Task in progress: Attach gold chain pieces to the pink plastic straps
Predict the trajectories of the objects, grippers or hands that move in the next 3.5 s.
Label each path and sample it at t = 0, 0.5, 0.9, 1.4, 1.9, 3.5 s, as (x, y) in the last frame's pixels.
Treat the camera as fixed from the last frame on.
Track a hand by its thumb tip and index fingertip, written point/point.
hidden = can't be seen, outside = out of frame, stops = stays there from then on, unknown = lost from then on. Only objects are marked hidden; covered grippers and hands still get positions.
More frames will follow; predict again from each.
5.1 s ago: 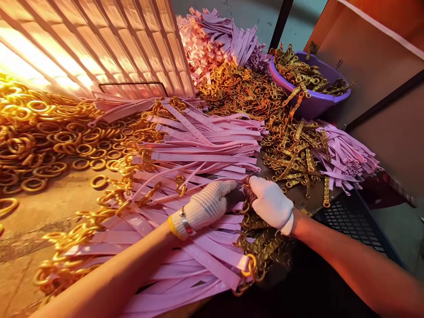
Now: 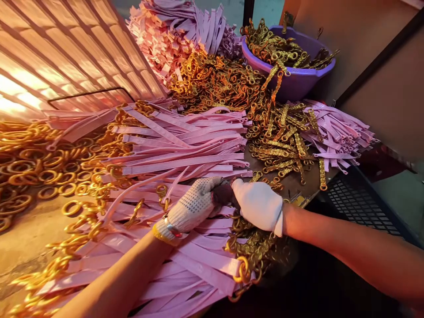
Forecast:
gold chain piece: (236, 196) (236, 196) (238, 192) (241, 199) (257, 180) hidden
gold chain piece: hidden hidden hidden hidden (262, 151) (232, 187)
right hand: (243, 196)/(239, 193) (244, 194)/(240, 194) (250, 194)/(243, 190) (248, 196)/(245, 193) (263, 151)/(263, 151) (239, 187)/(242, 191)

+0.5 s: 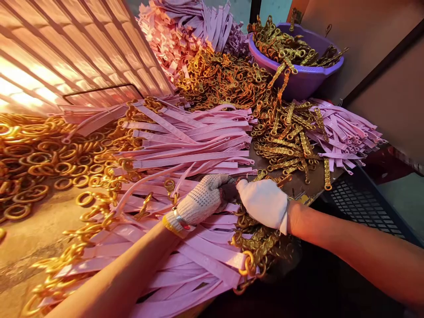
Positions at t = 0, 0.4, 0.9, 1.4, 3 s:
gold chain piece: (238, 193) (241, 189) (243, 196) (260, 178) hidden
gold chain piece: hidden hidden hidden (265, 149) (236, 183)
right hand: (247, 191)/(243, 190) (253, 191)/(246, 186) (251, 193)/(248, 190) (267, 149)/(266, 149) (242, 184)/(245, 188)

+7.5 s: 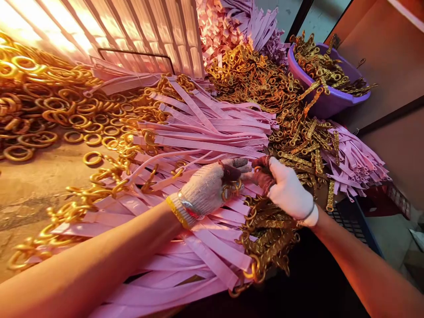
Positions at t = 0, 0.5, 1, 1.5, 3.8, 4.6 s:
gold chain piece: (256, 171) (238, 177) (251, 172) (268, 174) (271, 183) (265, 169)
right hand: (257, 173)/(251, 164) (249, 189)/(236, 169) unknown

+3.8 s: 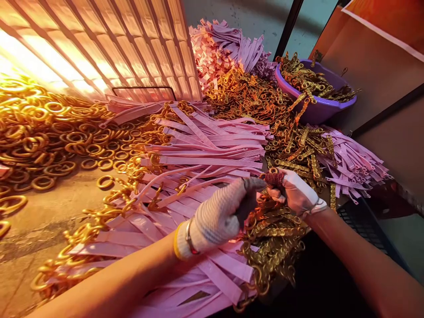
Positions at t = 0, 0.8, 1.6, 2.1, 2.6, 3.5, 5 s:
gold chain piece: (268, 191) (260, 178) (261, 177) (252, 187) (250, 193) (253, 198) (255, 192)
right hand: (264, 181)/(271, 182) (255, 186)/(258, 172) (252, 185)/(252, 172) (254, 193)/(254, 191) (252, 202)/(251, 195) (253, 205)/(256, 207) (264, 191)/(259, 193)

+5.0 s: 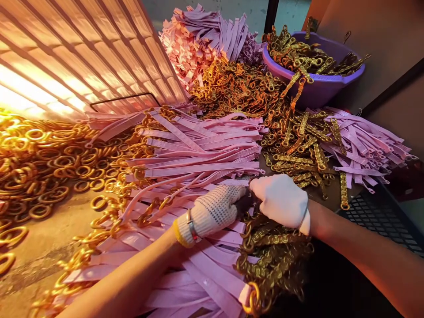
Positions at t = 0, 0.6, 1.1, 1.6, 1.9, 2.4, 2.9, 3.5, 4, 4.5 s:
gold chain piece: (250, 196) (250, 199) (268, 193) hidden hidden hidden hidden hidden hidden hidden
gold chain piece: hidden hidden hidden (279, 165) (256, 177) (249, 186) (241, 193) (251, 199) (258, 186) (250, 189)
left hand: (248, 202)/(251, 204) (248, 197)/(249, 200) (246, 194)/(252, 192) unknown
right hand: (262, 194)/(257, 196) (260, 202)/(257, 197) (275, 168)/(275, 169) (284, 167)/(282, 163) (262, 182)/(252, 172) (258, 196)/(251, 191) (244, 208)/(244, 196) (261, 211)/(254, 209) (271, 200)/(258, 190) (262, 193)/(254, 190)

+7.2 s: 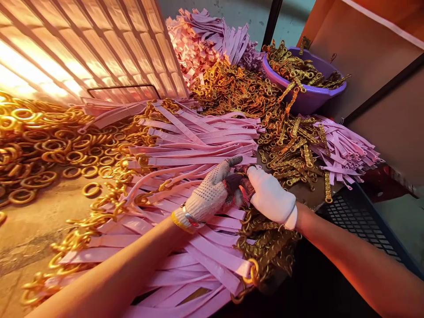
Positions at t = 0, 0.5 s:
gold chain piece: (262, 170) (242, 183)

